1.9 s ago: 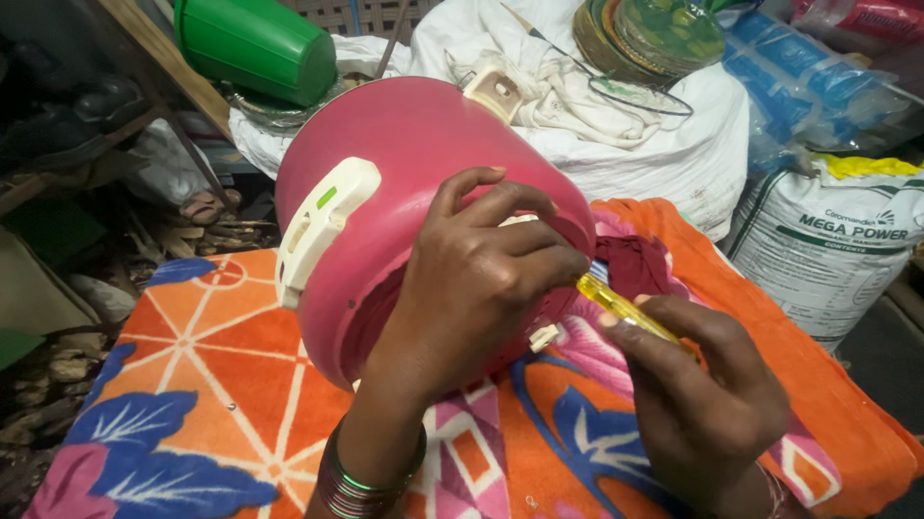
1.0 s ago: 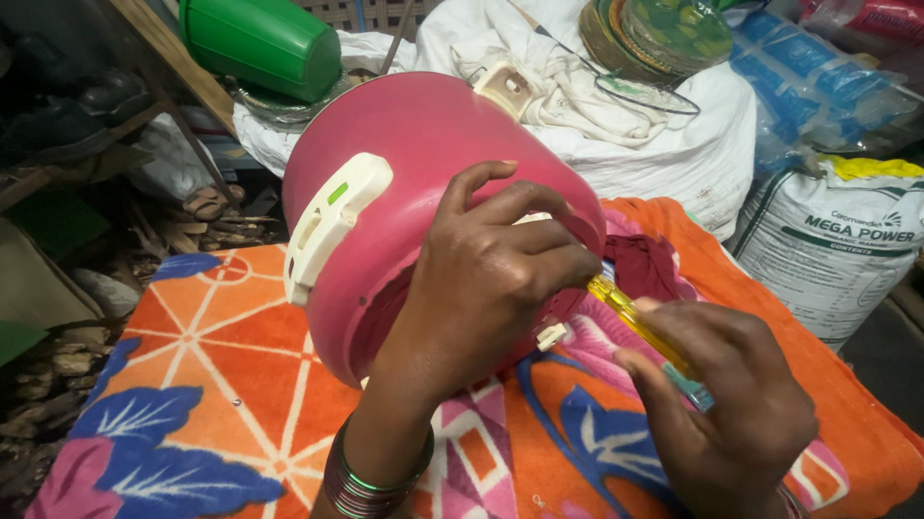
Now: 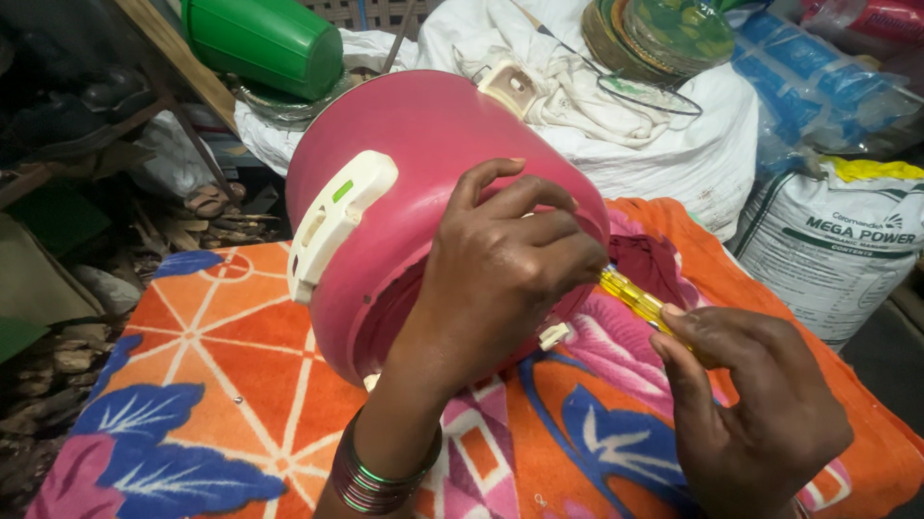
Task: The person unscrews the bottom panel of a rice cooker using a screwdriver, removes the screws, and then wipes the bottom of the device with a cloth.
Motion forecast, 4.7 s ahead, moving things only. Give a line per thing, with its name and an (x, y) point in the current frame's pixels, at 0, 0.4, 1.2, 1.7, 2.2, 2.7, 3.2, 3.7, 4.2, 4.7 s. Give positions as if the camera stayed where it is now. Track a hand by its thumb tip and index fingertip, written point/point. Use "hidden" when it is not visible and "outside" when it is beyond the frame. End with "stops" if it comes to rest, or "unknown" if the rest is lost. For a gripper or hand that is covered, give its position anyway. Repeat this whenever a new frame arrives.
left hand: (593, 264)/(589, 259) (589, 265)/(589, 265) (591, 265)/(591, 261) (594, 273)/(607, 260) (593, 341)/(622, 313) (564, 453)/(584, 425) (587, 337)/(582, 308) (581, 263)/(595, 259) (584, 269)/(597, 253) (585, 268)/(597, 261)
right hand: (657, 327)/(683, 324) (649, 342)/(678, 327) (656, 353)/(710, 317) (668, 345)/(677, 336) (680, 331)/(691, 332) (681, 335)/(682, 333) (658, 334)/(679, 326) (634, 361)/(680, 328) (663, 341)/(671, 340) (659, 342)/(695, 328)

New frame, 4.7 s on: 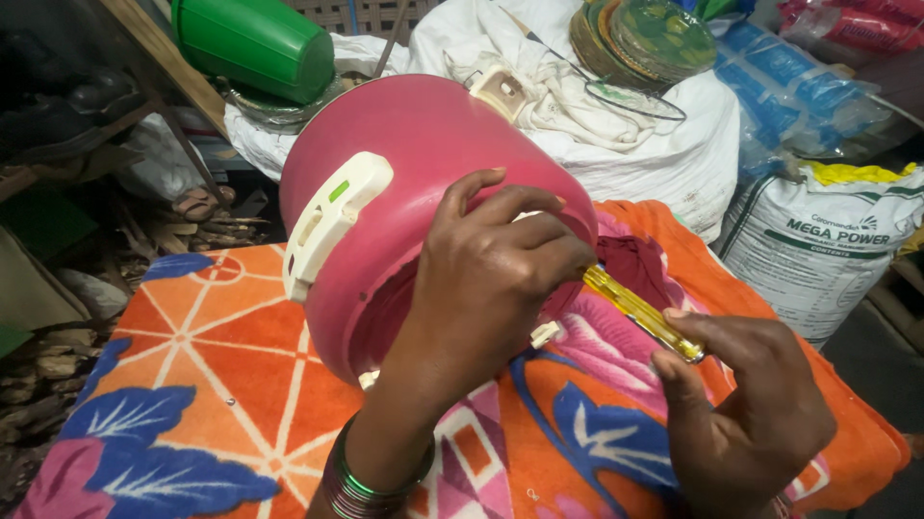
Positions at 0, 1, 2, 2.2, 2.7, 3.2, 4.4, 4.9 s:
left hand: (575, 265)/(587, 258) (578, 263)/(582, 252) (569, 259)/(571, 257) (570, 254)/(570, 254) (569, 257)/(572, 257) (572, 255)/(574, 255) (570, 250)/(571, 248) (568, 248)/(569, 246)
right hand: (649, 337)/(684, 322) (656, 353)/(670, 336) (641, 364)/(683, 336) (644, 347)/(682, 326) (650, 362)/(703, 328) (649, 359)/(665, 347) (638, 369)/(694, 344) (642, 378)/(704, 343)

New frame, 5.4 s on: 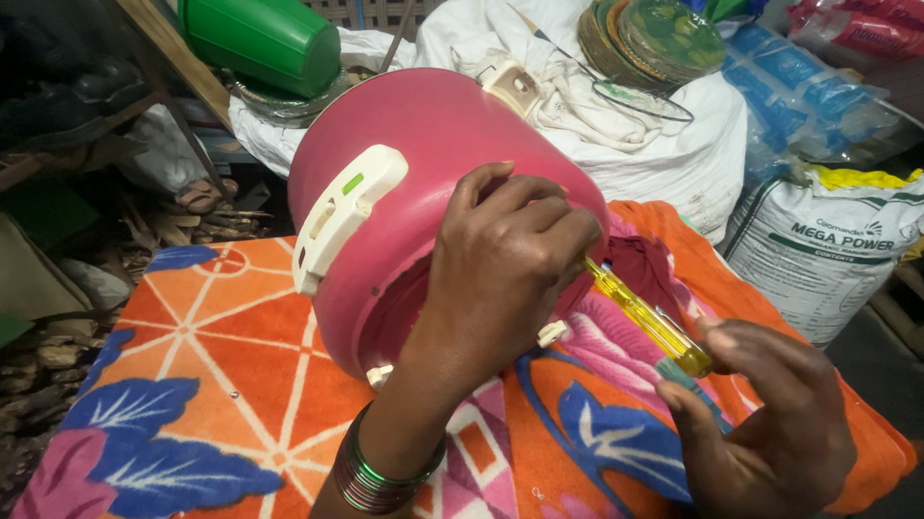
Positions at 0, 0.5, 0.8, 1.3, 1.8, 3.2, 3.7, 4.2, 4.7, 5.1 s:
left hand: (585, 245)/(581, 238) (591, 246)/(580, 235) (588, 247)/(579, 236) (590, 247)/(584, 231) (591, 244)/(581, 231) (589, 263)/(587, 241) (592, 256)/(581, 238) (593, 254)/(579, 238) stops
right hand: (656, 376)/(720, 346) (663, 375)/(726, 359) (667, 359)/(697, 361) (675, 360)/(711, 351) (662, 364)/(693, 357) (669, 374)/(700, 383) (662, 370)/(691, 375) (659, 371)/(687, 378) (661, 368)/(687, 374) (680, 362)/(713, 349)

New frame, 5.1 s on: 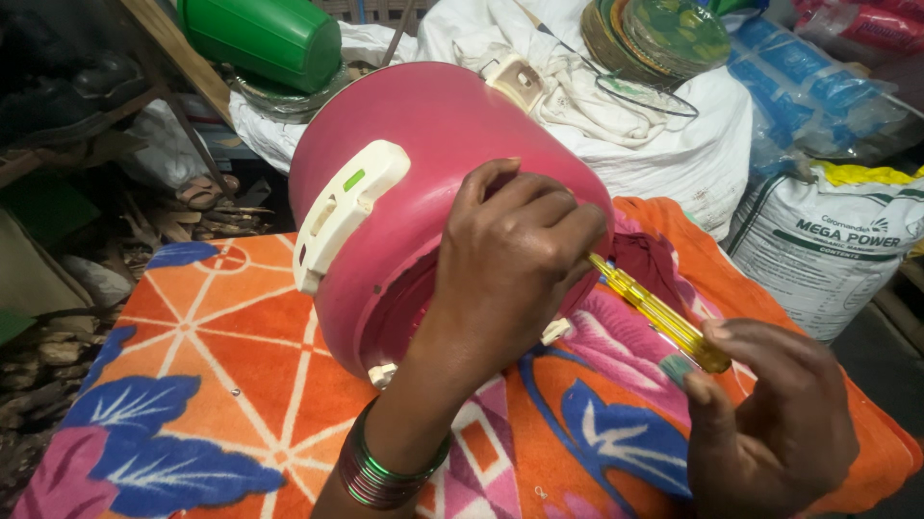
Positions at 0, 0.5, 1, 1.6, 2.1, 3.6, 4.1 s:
yellow screwdriver: (640, 297) (690, 290) (655, 289) (708, 279) (781, 222) (707, 223) hidden
left hand: (594, 246)/(585, 233) (540, 249)/(544, 213) (538, 236)/(533, 234) (551, 223)/(550, 212) (545, 230)/(546, 230) (525, 236)/(537, 210) (508, 213)/(523, 170)
right hand: (684, 359)/(718, 346) (769, 355)/(785, 357) (717, 309)/(724, 314) (797, 321)/(809, 315) (860, 234)/(860, 237) (776, 227)/(816, 215) (781, 263)/(814, 213)

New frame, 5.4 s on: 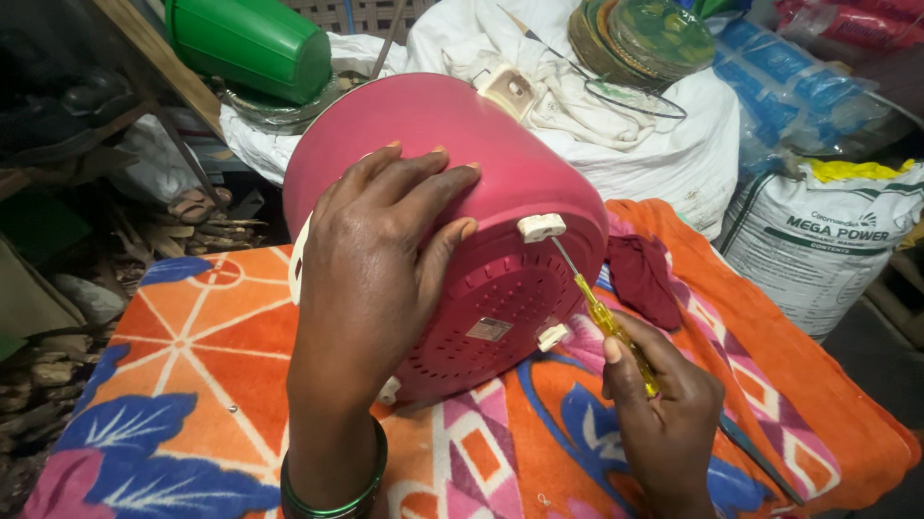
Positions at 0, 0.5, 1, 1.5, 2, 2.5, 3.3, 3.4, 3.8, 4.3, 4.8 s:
yellow screwdriver: (603, 317) (599, 316) (598, 314) (606, 308) (613, 306) stops
right hand: (609, 345)/(609, 317) (604, 337)/(603, 308) (604, 338)/(601, 308) (615, 332)/(620, 306) (613, 326)/(631, 291) (652, 332)/(642, 290) (630, 348)/(650, 345) (627, 350)/(645, 347) (638, 346)/(653, 343) (636, 346)/(650, 345) (632, 346)/(643, 339)

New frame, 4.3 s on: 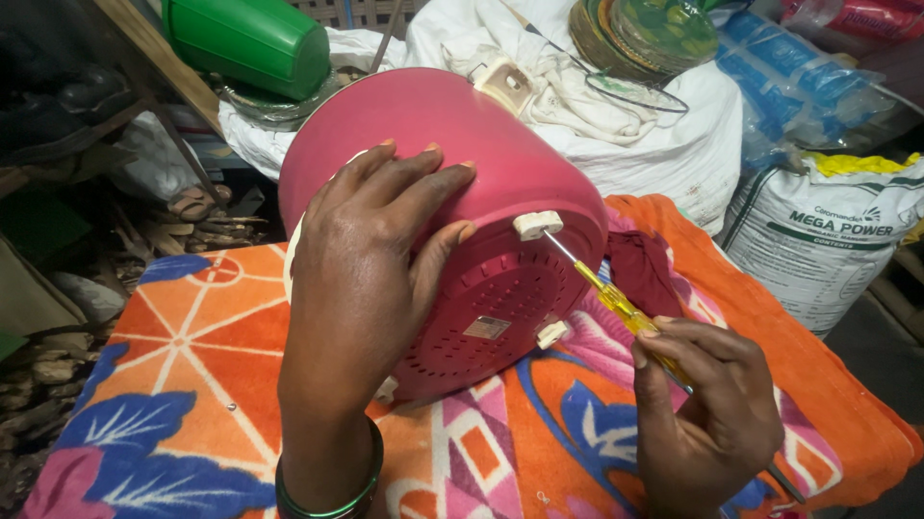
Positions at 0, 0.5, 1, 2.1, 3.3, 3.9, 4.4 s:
right hand: (637, 344)/(650, 342) (632, 344)/(644, 336) (626, 340)/(646, 341) (650, 338)/(668, 314) (640, 345)/(633, 318) (626, 346)/(631, 329) (636, 355)/(634, 309)

